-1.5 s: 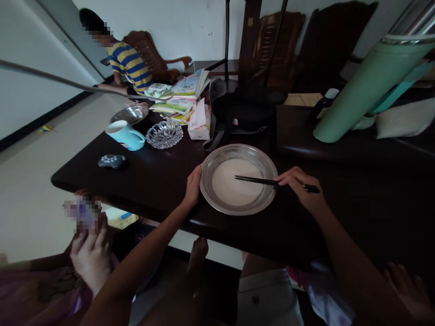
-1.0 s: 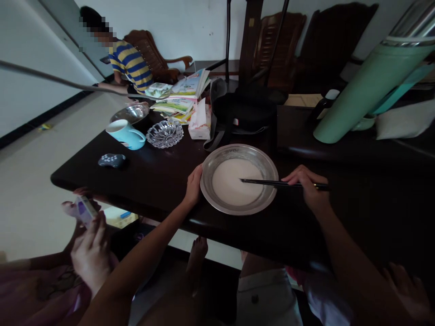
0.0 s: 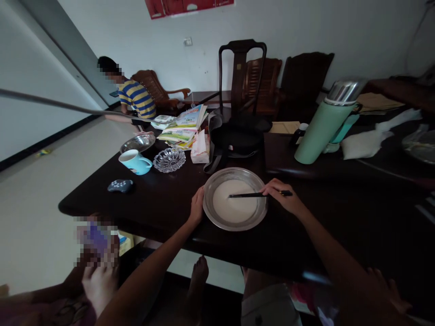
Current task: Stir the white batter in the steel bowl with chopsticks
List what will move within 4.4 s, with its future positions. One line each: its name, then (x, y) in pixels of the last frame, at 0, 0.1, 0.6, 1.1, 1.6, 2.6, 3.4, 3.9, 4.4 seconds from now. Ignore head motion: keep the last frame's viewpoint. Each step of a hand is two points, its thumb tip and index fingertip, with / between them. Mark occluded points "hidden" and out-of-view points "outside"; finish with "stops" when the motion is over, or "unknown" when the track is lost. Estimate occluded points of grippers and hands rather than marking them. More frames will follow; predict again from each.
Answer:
pair of black chopsticks: (260, 195) (264, 191) (272, 199) (263, 198) (271, 194) (264, 194) (270, 197) (260, 197) (269, 196)
left hand: (204, 188)/(211, 185) (204, 188)/(211, 185) (182, 201)/(192, 197) (207, 186)/(213, 184) (204, 188)/(211, 185) stops
right hand: (269, 187)/(266, 196) (271, 181)/(268, 192) (279, 186)/(275, 199) (272, 190)/(269, 199) (277, 184)/(273, 196) (272, 188)/(268, 197) (276, 185)/(273, 197) (271, 189)/(268, 198) (276, 185)/(272, 197)

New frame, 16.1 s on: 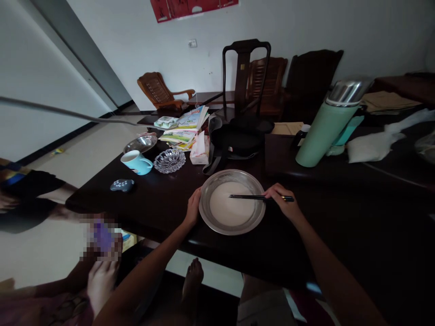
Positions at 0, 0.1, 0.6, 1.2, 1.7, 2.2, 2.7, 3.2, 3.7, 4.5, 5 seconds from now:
pair of black chopsticks: (261, 197) (267, 199) (257, 200) (244, 203) (230, 195) (239, 195) (231, 198) (238, 195) (231, 198) (240, 194) (232, 197)
steel bowl of white batter: (232, 202) (232, 202) (231, 202) (211, 206) stops
left hand: (201, 190)/(208, 188) (200, 190)/(208, 188) (202, 191)/(201, 200) (179, 201)/(179, 212) (175, 204)/(176, 216) stops
right hand: (270, 190)/(267, 200) (274, 188)/(270, 200) (269, 192)/(266, 201) (249, 188)/(247, 200) (238, 182)/(237, 193) (243, 180)/(242, 193) (239, 187)/(239, 195) (242, 182)/(241, 193) (239, 186)/(239, 195) (243, 181)/(243, 193) (240, 185)/(240, 194)

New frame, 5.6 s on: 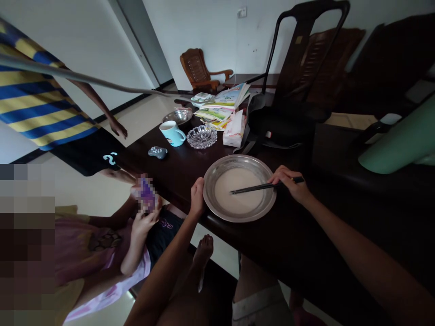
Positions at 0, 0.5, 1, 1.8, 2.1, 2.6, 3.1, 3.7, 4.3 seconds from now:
pair of black chopsticks: (266, 186) (276, 182) (268, 189) (267, 189) (276, 189) (267, 183) (273, 188) (272, 183) (268, 182)
right hand: (281, 172)/(276, 184) (289, 169)/(281, 183) (282, 174)/(276, 186) (284, 176)/(276, 188) (293, 172)/(282, 187) (284, 171)/(277, 185) (289, 171)/(280, 186) (286, 171)/(279, 185) (284, 172)/(277, 185)

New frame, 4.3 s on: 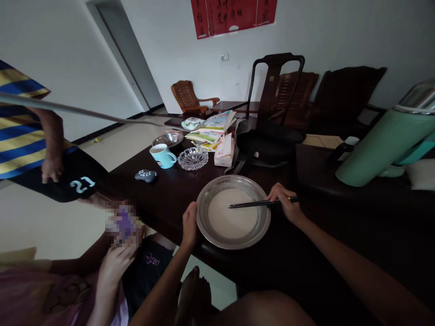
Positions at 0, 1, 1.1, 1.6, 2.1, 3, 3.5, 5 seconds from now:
right hand: (276, 192)/(271, 205) (275, 191)/(271, 197) (280, 188)/(274, 195) (275, 190)/(269, 198) (279, 188)/(271, 196) (279, 188)/(271, 196) (274, 191)/(267, 199) (273, 191)/(268, 198)

